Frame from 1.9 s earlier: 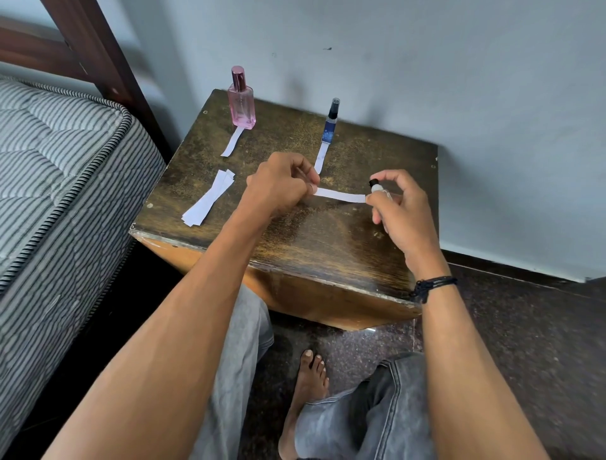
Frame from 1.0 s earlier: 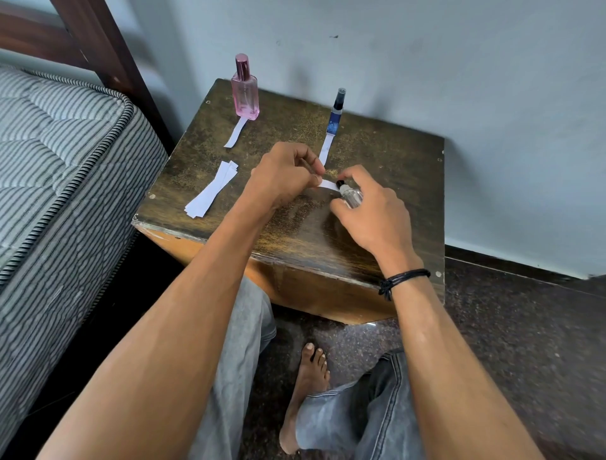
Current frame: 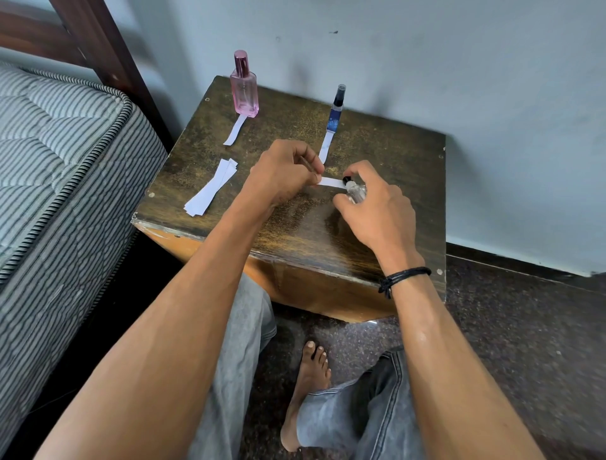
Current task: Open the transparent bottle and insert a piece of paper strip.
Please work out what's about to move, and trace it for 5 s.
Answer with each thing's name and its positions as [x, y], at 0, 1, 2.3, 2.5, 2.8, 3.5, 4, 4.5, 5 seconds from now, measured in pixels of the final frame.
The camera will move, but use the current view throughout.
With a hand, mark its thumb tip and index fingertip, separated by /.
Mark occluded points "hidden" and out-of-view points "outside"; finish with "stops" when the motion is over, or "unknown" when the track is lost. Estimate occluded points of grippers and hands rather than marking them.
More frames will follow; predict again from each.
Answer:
clear glass spray bottle: [356, 192] [363, 191] [386, 179] [397, 188] [395, 189] [377, 197] [383, 192] [366, 196] [378, 193]
white paper strip: [332, 182] [336, 183] [343, 186] [344, 185] [344, 187] [339, 190] [345, 193] [335, 192] [342, 192]
right hand: [339, 191]/[346, 173] [343, 190]/[354, 175] [372, 179]/[378, 159] [395, 168]/[400, 153] [392, 167]/[398, 151] [367, 182]/[372, 159] [377, 177]/[382, 155] [354, 183]/[360, 158] [370, 178]/[378, 154]

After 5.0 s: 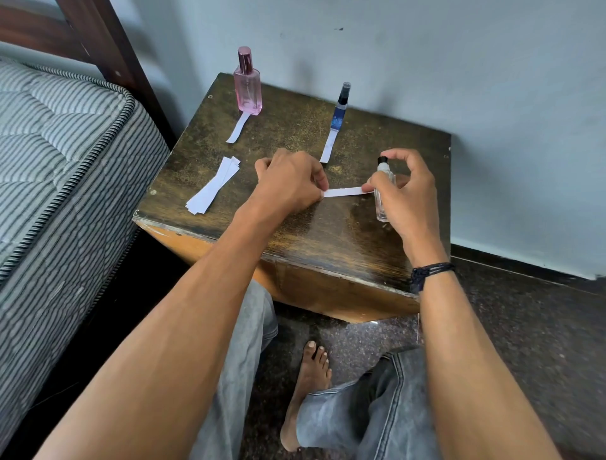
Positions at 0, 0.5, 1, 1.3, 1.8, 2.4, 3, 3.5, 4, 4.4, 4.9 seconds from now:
clear glass spray bottle: [383, 193] [401, 187] [397, 189] [393, 186] [359, 189] [349, 193] [351, 194] [339, 192] stops
pink metallic bottle cap: hidden hidden [294, 171] [295, 170] [325, 133] [343, 148] [347, 160] [345, 168] stops
white paper strip: [347, 192] [350, 191] [347, 191] [347, 191] [347, 191] [347, 191] [347, 191] [347, 191] [347, 191] [359, 189] [359, 189]
left hand: [318, 187]/[326, 184] [320, 189]/[321, 184] [313, 186]/[312, 168] [298, 186]/[302, 169] [327, 148]/[326, 123] [347, 161]/[347, 133] [347, 171]/[354, 146] [344, 186]/[352, 150] [297, 168]/[311, 145] [317, 194]/[318, 183] [316, 185]/[319, 180]
right hand: [374, 178]/[383, 153] [399, 167]/[405, 154] [394, 165]/[402, 149] [380, 169]/[401, 145] [344, 176]/[358, 160] [331, 185]/[344, 162] [331, 188]/[350, 166] [324, 198]/[345, 169] [386, 186]/[387, 175] [378, 184]/[376, 180] [380, 185]/[378, 185]

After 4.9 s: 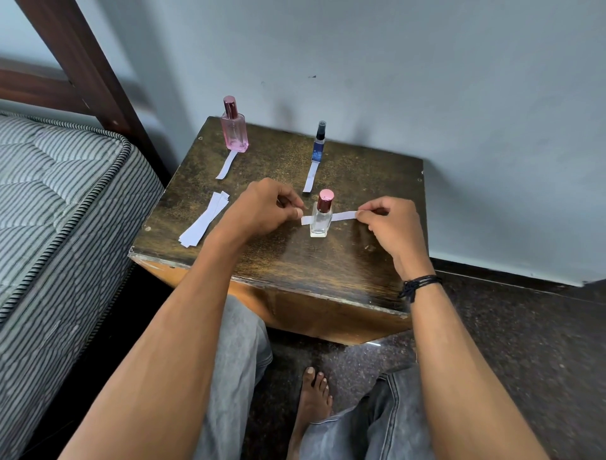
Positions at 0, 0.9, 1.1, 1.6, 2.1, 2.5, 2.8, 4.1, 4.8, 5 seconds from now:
white paper strip: [336, 216] [381, 192] [397, 188] [404, 188] [407, 199] [399, 202] [386, 203] [397, 198] stops
left hand: [300, 214]/[302, 209] [295, 201]/[297, 199] [290, 193]/[294, 190] [327, 138]/[329, 133] [385, 231]/[393, 215] [387, 214]/[396, 220] [382, 223]/[388, 223] [391, 224]/[394, 214] [395, 228]/[393, 222] [393, 229]/[393, 222]
right hand: [360, 210]/[358, 210] [401, 209]/[401, 206] [412, 210]/[412, 205] [415, 210]/[414, 205] [413, 221]/[413, 219] [398, 222]/[399, 218] [390, 224]/[393, 219] [396, 175]/[396, 172] [402, 174]/[399, 170] [406, 175]/[402, 170]

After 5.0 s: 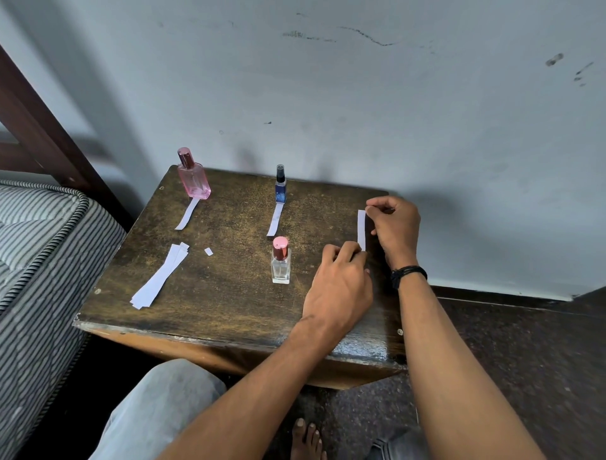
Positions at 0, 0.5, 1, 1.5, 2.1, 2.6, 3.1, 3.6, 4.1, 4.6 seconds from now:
clear glass spray bottle: [280, 268] [280, 268] [280, 268] [280, 268] [280, 267] [284, 260] [353, 211] [367, 200] stops
pink metallic bottle cap: [280, 248] [280, 248] [280, 248] [280, 248] [283, 245] [287, 233] [360, 190] [373, 181] stops
left hand: [361, 268]/[362, 260] [361, 268]/[361, 258] [358, 269]/[360, 253] [361, 272]/[375, 269] [198, 259]/[209, 246] [271, 276]/[278, 256] [332, 244]/[344, 210] [345, 229]/[358, 200] [345, 232]/[357, 200] [344, 232]/[351, 203]
right hand: [372, 208]/[368, 204] [367, 211]/[363, 207] [373, 209]/[366, 206] [378, 225]/[375, 221] [287, 273]/[285, 252] [281, 267]/[288, 247] [354, 220]/[361, 196] [368, 210]/[374, 187] [367, 211]/[370, 188] [368, 217]/[382, 188]

